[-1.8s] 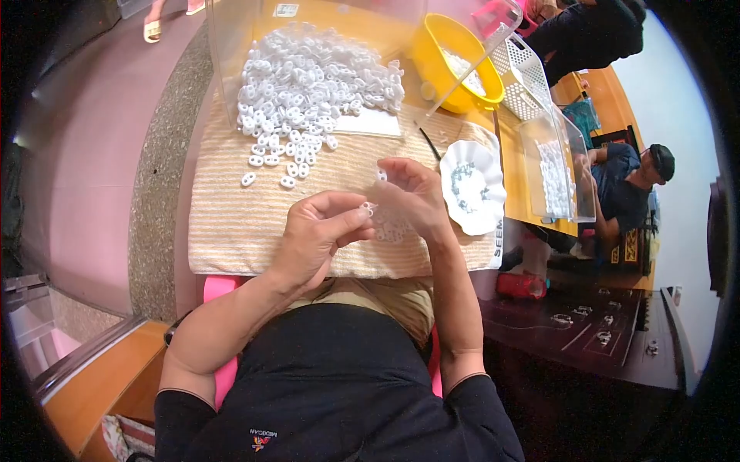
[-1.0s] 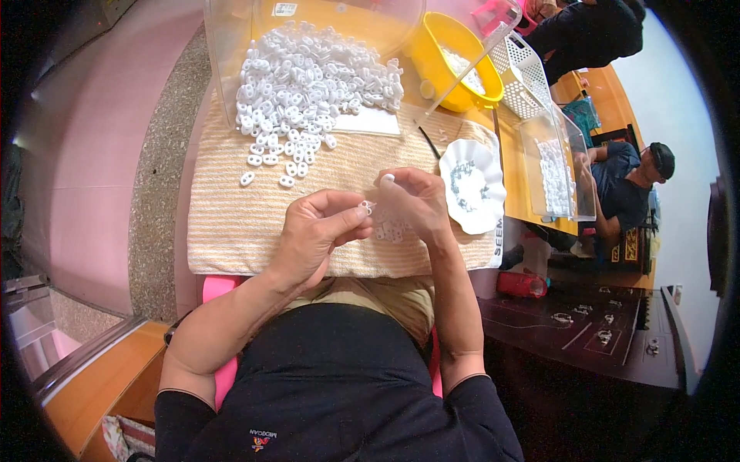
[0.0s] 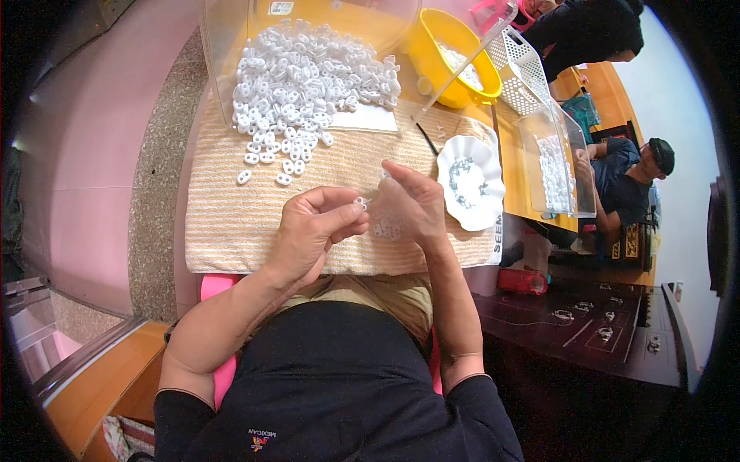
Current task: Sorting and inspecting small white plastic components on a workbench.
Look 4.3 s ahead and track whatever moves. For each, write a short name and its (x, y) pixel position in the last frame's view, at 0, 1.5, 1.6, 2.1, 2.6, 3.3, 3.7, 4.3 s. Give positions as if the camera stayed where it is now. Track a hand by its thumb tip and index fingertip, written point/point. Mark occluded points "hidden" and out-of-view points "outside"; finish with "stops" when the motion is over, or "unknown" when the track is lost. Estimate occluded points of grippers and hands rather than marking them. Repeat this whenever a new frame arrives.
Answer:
white oval plastic shell: (384, 174) hidden hidden (383, 180) (386, 195) (386, 204) (384, 206) (383, 211)
right hand: (387, 187)/(383, 166) (379, 177)/(379, 172) (380, 172)/(380, 173) (388, 190)/(386, 166) (387, 205)/(386, 184) (389, 212)/(386, 193) (387, 214)/(383, 193) (385, 222)/(380, 199)

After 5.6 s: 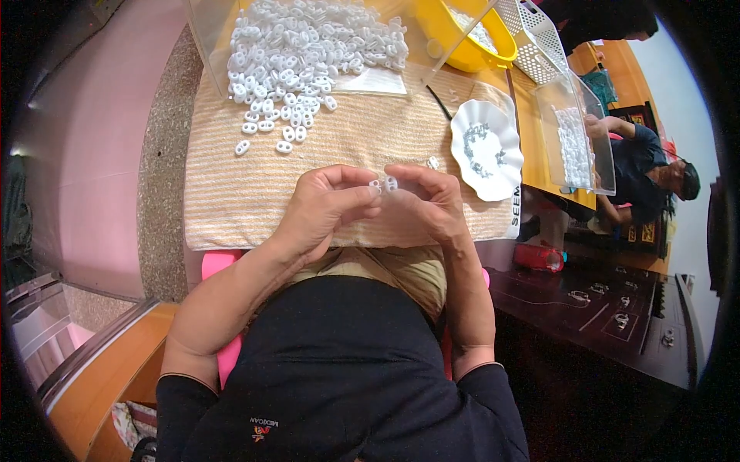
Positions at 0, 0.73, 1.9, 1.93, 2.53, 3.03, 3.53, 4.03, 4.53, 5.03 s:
small white plastic two-hole insert: (376, 185) (377, 188) (379, 194) (378, 193) (381, 196) (386, 192) (390, 192) (389, 197) (392, 204) (388, 193)
white oval plastic shell: (391, 184) (387, 187) (387, 196) (387, 195) (388, 199) (391, 193) (393, 193) (391, 198) (393, 204) (389, 193)
left hand: (371, 188)/(373, 180) (373, 191)/(375, 183) (375, 198)/(376, 194) (375, 198)/(376, 195) (376, 200)/(379, 196) (376, 194)/(379, 187) (379, 191)/(383, 187) (379, 196)/(378, 198) (383, 199)/(381, 203) (382, 195)/(380, 195)
right hand: (394, 195)/(388, 170) (391, 199)/(384, 175) (390, 206)/(382, 183) (390, 207)/(382, 184) (391, 208)/(382, 188) (393, 203)/(385, 182) (393, 205)/(387, 180) (389, 210)/(386, 186) (388, 214)/(383, 193) (385, 206)/(380, 185)

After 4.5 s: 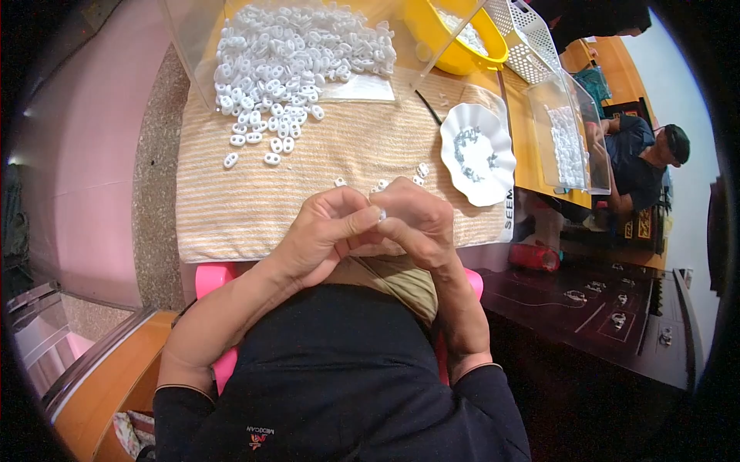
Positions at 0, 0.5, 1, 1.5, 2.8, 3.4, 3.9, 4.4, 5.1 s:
left hand: (371, 209)/(370, 213) (370, 205)/(369, 205) (367, 202)/(364, 203) (366, 200)/(366, 202) (358, 191)/(358, 195) (352, 183)/(351, 185) (353, 183)/(353, 184) (358, 182)/(361, 185) (366, 209)/(369, 200)
right hand: (377, 224)/(371, 203) (374, 215)/(369, 194) (375, 217)/(368, 197) (375, 210)/(367, 191) (500, 51)/(505, 47) (412, 187)/(403, 172) (391, 189)/(390, 184) (375, 195)/(377, 186) (382, 212)/(375, 200)

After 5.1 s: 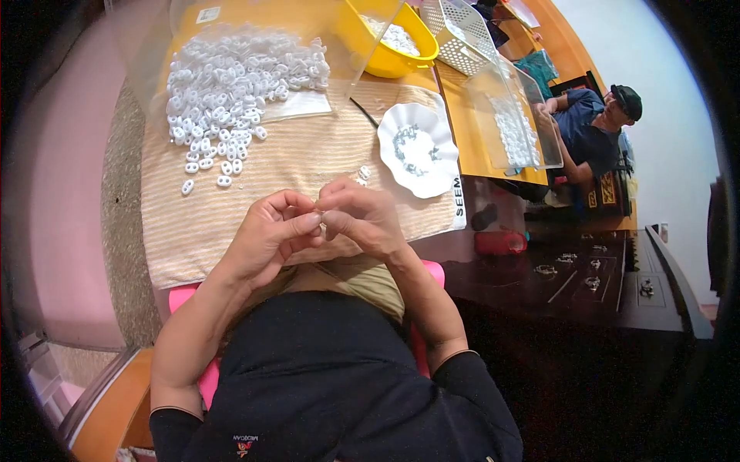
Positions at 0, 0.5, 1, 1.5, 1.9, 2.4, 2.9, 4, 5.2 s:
right hand: (328, 216)/(321, 206) (422, 161)/(421, 150) (426, 166)/(425, 158) (425, 166)/(426, 162) (424, 163)/(422, 156) (427, 163)/(428, 158) (397, 179)/(396, 179) (333, 215)/(329, 211) (334, 211)/(331, 209)

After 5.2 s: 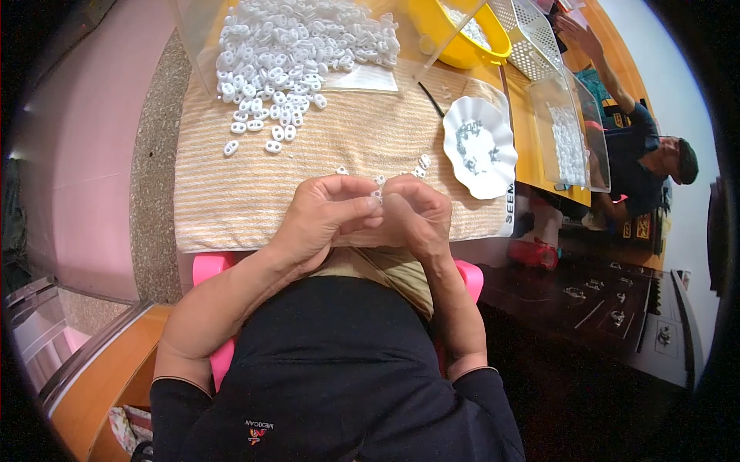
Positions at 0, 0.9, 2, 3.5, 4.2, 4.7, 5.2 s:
small white plastic two-hole insert: (377, 198) (376, 195) (377, 201) (377, 199) (377, 195) (371, 192) (366, 186)
left hand: (372, 200)/(377, 190) (371, 200)/(375, 190) (373, 208)/(378, 199) (375, 205)/(378, 197) (374, 202)/(378, 194) (368, 196)/(370, 187) (362, 191)/(363, 182)
right hand: (389, 198)/(385, 195) (388, 197)/(384, 199) (385, 201)/(385, 206) (386, 201)/(382, 203) (389, 198)/(383, 196) (416, 187)/(414, 182) (486, 169)/(488, 164)

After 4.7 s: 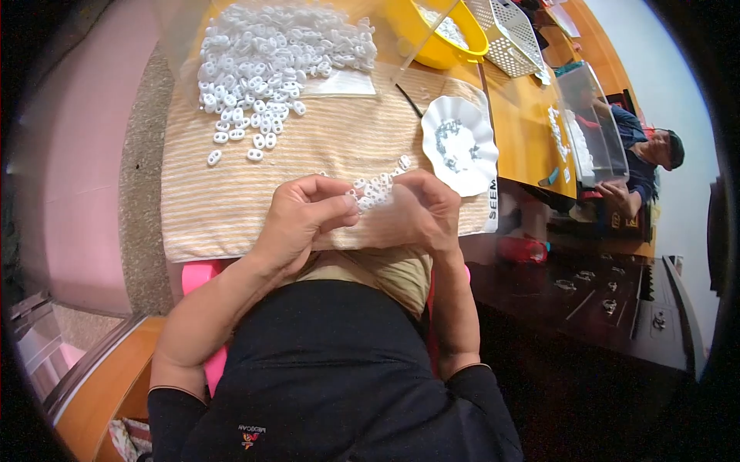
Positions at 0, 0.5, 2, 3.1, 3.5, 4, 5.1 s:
small white plastic two-hole insert: (351, 195) (347, 190) (333, 173) stops
white oval plastic shell: (298, 107) (298, 107) (299, 107) (335, 134) (349, 136) (356, 139) (354, 157)
left hand: (349, 200)/(351, 191) (343, 194)/(344, 186) (329, 178)/(331, 169) stops
right hand: (396, 188)/(394, 184) (467, 167)/(469, 162) (311, 118)/(316, 109) (342, 139)/(343, 132) (352, 152)/(351, 135) (359, 151)/(355, 132) (358, 171)/(351, 151)

